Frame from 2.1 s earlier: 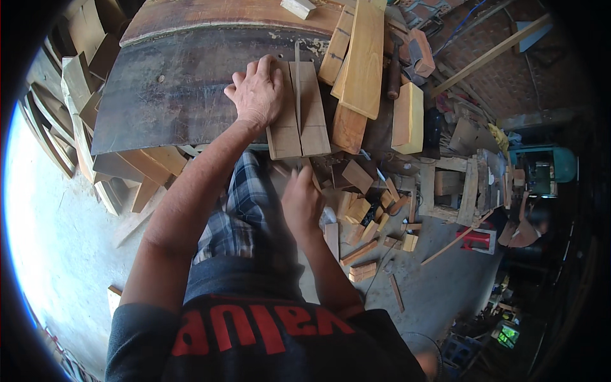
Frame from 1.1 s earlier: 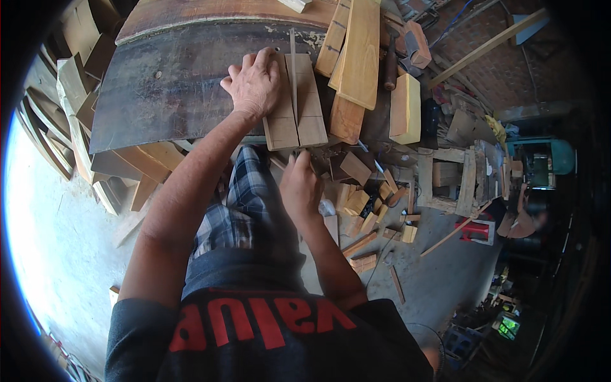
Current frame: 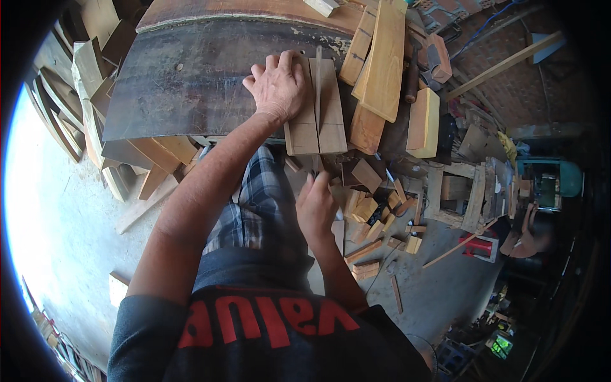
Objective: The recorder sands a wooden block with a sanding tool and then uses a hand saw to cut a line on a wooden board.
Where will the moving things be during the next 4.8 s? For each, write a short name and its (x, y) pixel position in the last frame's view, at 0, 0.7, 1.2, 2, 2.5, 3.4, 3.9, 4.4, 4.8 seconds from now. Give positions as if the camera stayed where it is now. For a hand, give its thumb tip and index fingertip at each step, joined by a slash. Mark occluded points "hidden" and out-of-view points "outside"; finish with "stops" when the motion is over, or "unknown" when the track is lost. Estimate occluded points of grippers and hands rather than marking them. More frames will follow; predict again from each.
narrow hand saw with dark wrapped handle: (318, 117) (317, 128) (320, 111) (318, 111) (319, 142) (314, 106) (317, 150) (315, 104) (312, 105)

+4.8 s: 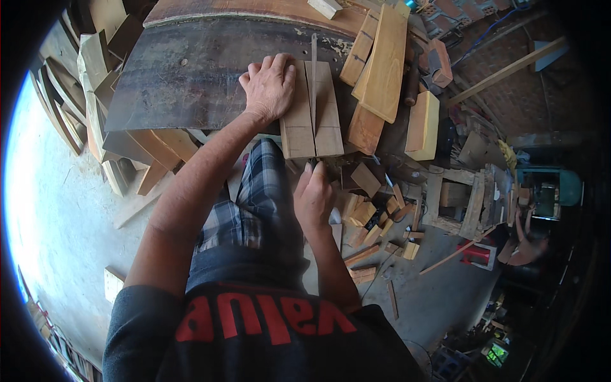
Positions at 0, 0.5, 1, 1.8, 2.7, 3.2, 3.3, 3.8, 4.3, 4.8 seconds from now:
narrow hand saw with dark wrapped handle: (313, 105) (315, 147) (314, 103) (315, 122) (318, 120) (314, 102) (317, 133) (315, 129) (310, 99) (315, 135)

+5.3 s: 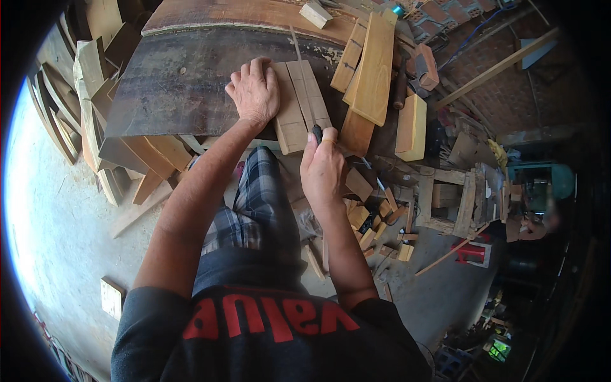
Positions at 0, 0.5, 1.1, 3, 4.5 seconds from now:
narrow hand saw with dark wrapped handle: (307, 92) (303, 71) stops
small black phone-like device: hidden (443, 133) (463, 151) hidden hidden
left hand: (269, 70)/(265, 62) (270, 64)/(256, 56) (272, 65)/(259, 59) (269, 68)/(262, 64) (207, 197)/(206, 187)
right hand: (313, 132)/(322, 136) (441, 127)/(452, 136) (466, 158)/(464, 156) (393, 212)/(389, 208) (289, 193)/(291, 192)

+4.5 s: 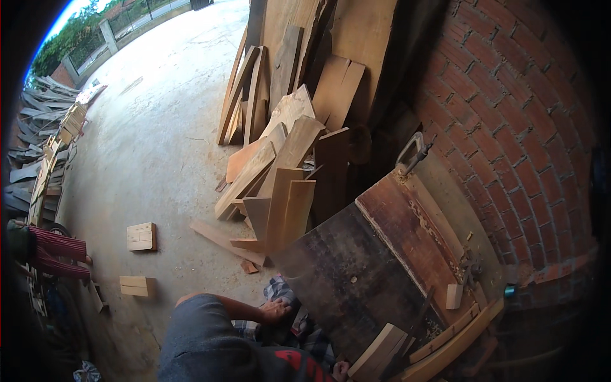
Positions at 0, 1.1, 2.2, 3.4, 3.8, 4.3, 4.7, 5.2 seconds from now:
narrow hand saw with dark wrapped handle: (406, 342) (406, 342) (406, 342) (381, 363) (390, 349) (375, 363) (368, 368) (391, 353)
left hand: (283, 319)/(288, 311) (288, 370)/(293, 362) outside/(376, 381) (399, 323)/(400, 311) (397, 323)/(399, 313) (395, 329)/(397, 320) stops
right hand: (327, 359)/(328, 358) (317, 370)/(321, 371) outside outside (347, 376)/(348, 378) (347, 378)/(348, 381) (340, 378)/outside (342, 378)/outside

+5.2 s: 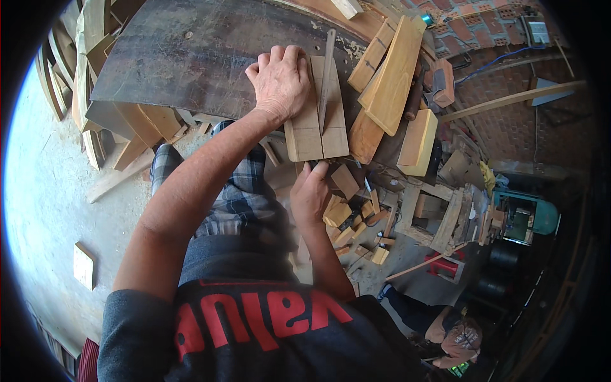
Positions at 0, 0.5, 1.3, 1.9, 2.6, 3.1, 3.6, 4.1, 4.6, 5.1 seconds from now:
narrow hand saw with dark wrapped handle: (324, 100) (320, 139) (326, 96) (324, 104) (325, 95) (318, 132) (322, 98) (319, 125) (319, 119) (317, 107)
right hand: (301, 180)/(308, 185) (304, 178)/(313, 179) (305, 177)/(315, 173) (306, 177)/(314, 175) (308, 172)/(313, 171) (305, 179)/(312, 176) (305, 177)/(312, 175) (303, 179)/(311, 177) (307, 178)/(314, 178) (308, 179)/(316, 175)

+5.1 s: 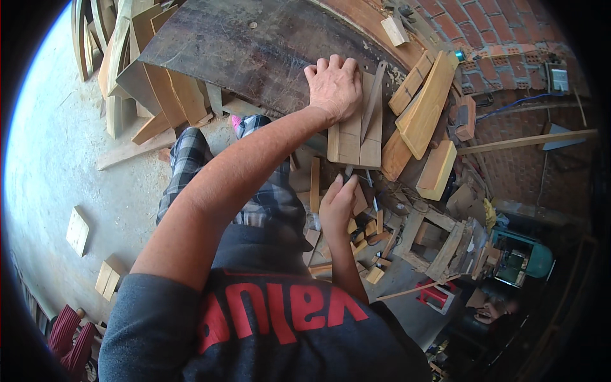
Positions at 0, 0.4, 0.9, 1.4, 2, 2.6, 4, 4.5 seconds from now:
narrow hand saw with dark wrapped handle: (365, 121) (362, 138) (368, 135) (369, 121) (369, 118) (364, 146) (365, 132) (368, 127)
right hand: (336, 186)/(343, 183) (335, 189)/(342, 186) (339, 187)/(353, 180) (339, 183)/(346, 179) (340, 185)/(351, 178) (343, 184)/(359, 173) (346, 185)/(358, 176) (344, 185)/(353, 178)

